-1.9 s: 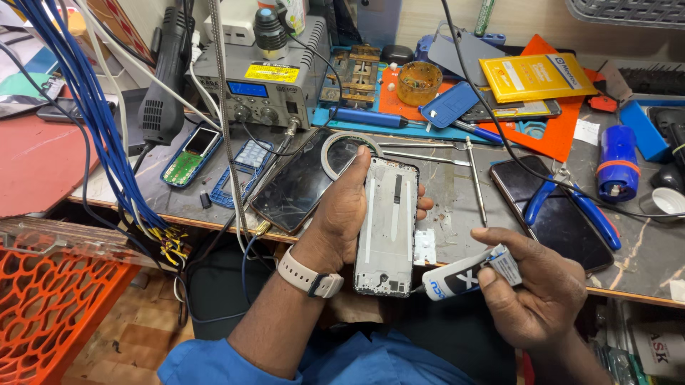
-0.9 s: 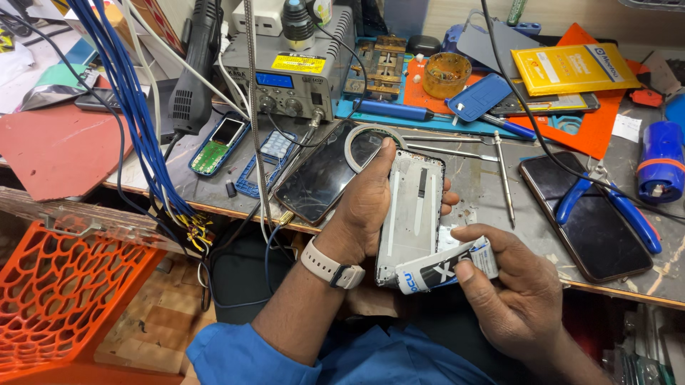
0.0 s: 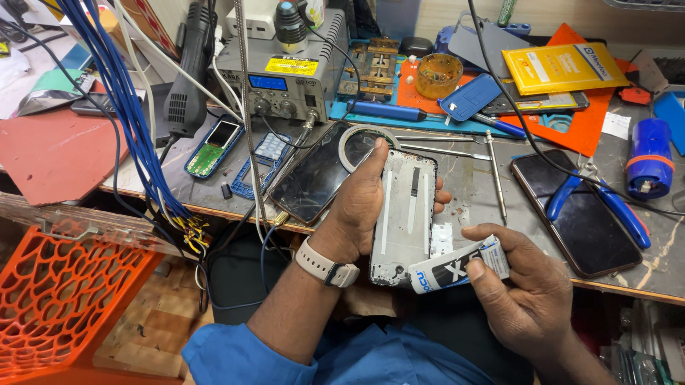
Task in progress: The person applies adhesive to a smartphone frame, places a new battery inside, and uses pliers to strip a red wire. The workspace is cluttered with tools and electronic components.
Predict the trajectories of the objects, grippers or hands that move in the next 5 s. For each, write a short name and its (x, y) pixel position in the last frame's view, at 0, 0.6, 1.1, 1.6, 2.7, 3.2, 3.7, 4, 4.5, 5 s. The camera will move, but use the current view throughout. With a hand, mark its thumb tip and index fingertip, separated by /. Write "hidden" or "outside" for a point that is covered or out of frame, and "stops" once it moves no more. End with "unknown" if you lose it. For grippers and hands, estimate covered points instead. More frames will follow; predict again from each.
silver smartphone frame: (404, 219) (403, 221) (402, 222) (402, 223) (390, 228) (392, 226) (390, 223) (392, 224) (422, 179) (442, 176)
X-5 glue tube: (458, 266) (469, 271) (481, 274) (490, 275) (433, 187) (430, 211) (420, 240) (461, 240) (517, 182) (512, 208)
left hand: (376, 138)/(438, 178) (377, 139)/(438, 178) (374, 138)/(437, 180) (374, 138)/(436, 180) (339, 130)/(431, 150) (341, 129)/(427, 162) (334, 130)/(430, 167) (339, 129)/(431, 169) (373, 87)/(416, 122) (449, 65)/(403, 93)
right hand: (477, 267)/(472, 233) (487, 271)/(483, 236) (499, 274)/(496, 241) (509, 272)/(506, 240) (444, 199)/(450, 174) (442, 221)/(447, 192) (432, 249)/(441, 219) (476, 250)/(480, 214) (526, 191)/(572, 164) (490, 246)/(549, 200)

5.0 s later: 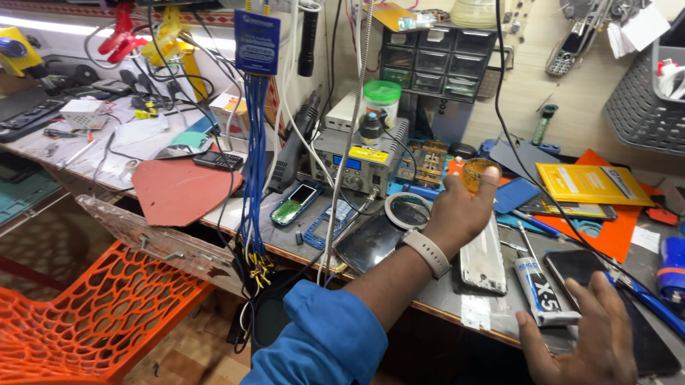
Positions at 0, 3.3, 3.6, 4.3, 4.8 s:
small white tape strip: hidden hidden hidden (382, 355) (436, 354)
left hand: (493, 171)/(452, 185) (120, 177)/(124, 180) (125, 185)/(123, 186) (378, 348)/(364, 358) (356, 301)/(344, 314)

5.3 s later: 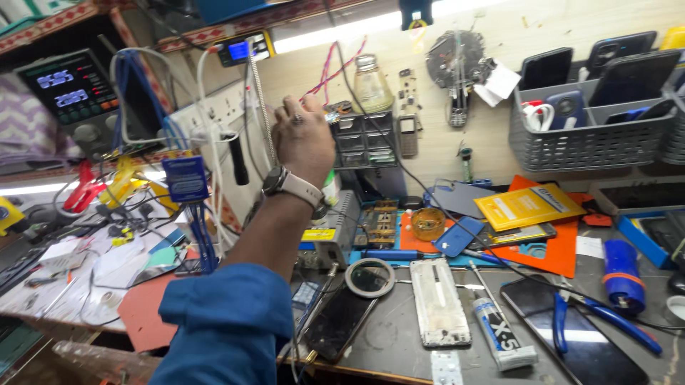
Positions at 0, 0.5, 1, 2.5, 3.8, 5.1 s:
black phone display with yellow back: (326, 110) (333, 111) outside outside outside outside
left hand: (331, 124)/(313, 106) (332, 128)/(320, 123) outside outside outside outside

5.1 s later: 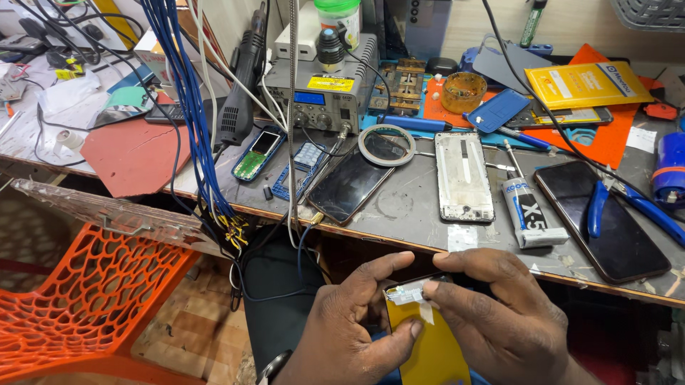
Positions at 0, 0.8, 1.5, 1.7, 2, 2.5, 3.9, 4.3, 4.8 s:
black phone display with yellow back: (428, 340) (434, 351) (431, 336) (432, 337) (434, 331) (435, 330) (429, 336) (436, 335) (449, 345)
small white tape strip: (411, 293) (442, 330) (477, 309) (421, 286) (426, 275) (421, 263) (416, 274) (422, 281) (433, 293)
left hand: (412, 330)/(407, 259) (419, 344)/(423, 289) (412, 310)/(411, 279) (429, 313)/(416, 275) (404, 275)/(404, 271) (417, 268)/(412, 267) (403, 280)/(399, 280) (412, 285)/(414, 274) (432, 302)/(425, 295)
right hand: (428, 301)/(429, 284) (452, 323)/(440, 309) (478, 289)/(472, 267) (435, 280)/(431, 271) (438, 269)/(432, 265) (433, 266)/(428, 263) (442, 271)/(433, 266) (452, 290)/(442, 285) (455, 289)/(451, 271)

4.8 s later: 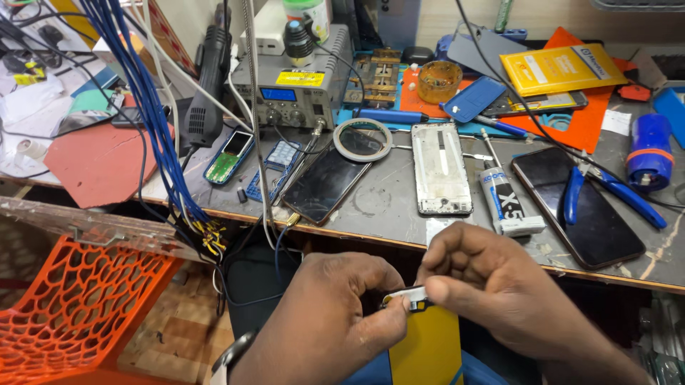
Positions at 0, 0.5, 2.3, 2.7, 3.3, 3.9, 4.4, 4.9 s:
silver smartphone frame: (441, 169) (441, 169) (441, 169) (461, 170) (449, 165) (349, 264) (356, 276) (352, 273)
black phone display with yellow back: (426, 346) (427, 349) hidden (543, 291) (556, 270) (438, 184) (419, 179) (419, 179)
left hand: (404, 305)/(399, 297) (413, 309)/(409, 304) (491, 365)/(519, 352) (467, 164)/(421, 131) (454, 157)/(443, 146) (319, 251)/(330, 218) (367, 297)/(338, 234) (372, 296)/(338, 235)
right hand: (432, 288)/(429, 269) (438, 306)/(434, 271) (551, 331)/(482, 321) (550, 328)/(523, 280) (559, 287)/(547, 237) (446, 191)/(462, 144) (361, 236)/(367, 226) (351, 230)/(365, 228)

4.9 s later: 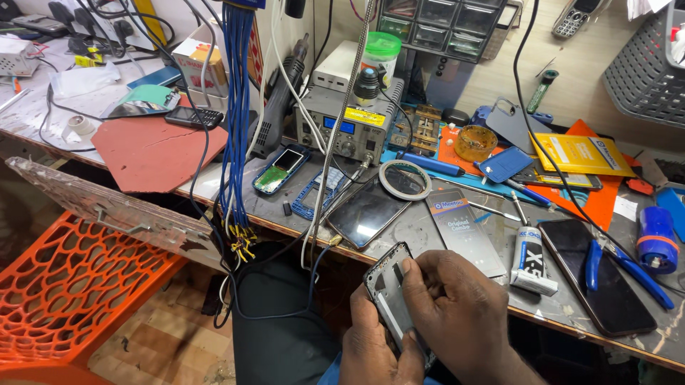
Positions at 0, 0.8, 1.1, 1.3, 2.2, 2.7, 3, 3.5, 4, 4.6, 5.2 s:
silver smartphone frame: (396, 305) (396, 302) (395, 302) (398, 305) (408, 309) (413, 312) (415, 314) stops
left hand: (410, 331)/(384, 267) (410, 331)/(382, 264) (407, 329)/(380, 264) (402, 331)/(382, 266) (408, 344)/(393, 270) (409, 344)/(395, 271) (410, 346)/(401, 273) (410, 347)/(399, 270) (412, 349)/(400, 271) (408, 341)/(400, 272) (412, 342)/(405, 277)
right hand: (406, 265)/(417, 265) (407, 264)/(419, 260) (407, 267)/(417, 255) (411, 278)/(411, 268) (424, 284)/(423, 277) (425, 289)/(422, 275) (429, 290)/(430, 284) (431, 291)/(428, 277) (438, 294)/(434, 290) (433, 287)/(438, 277) (439, 282)/(441, 276)

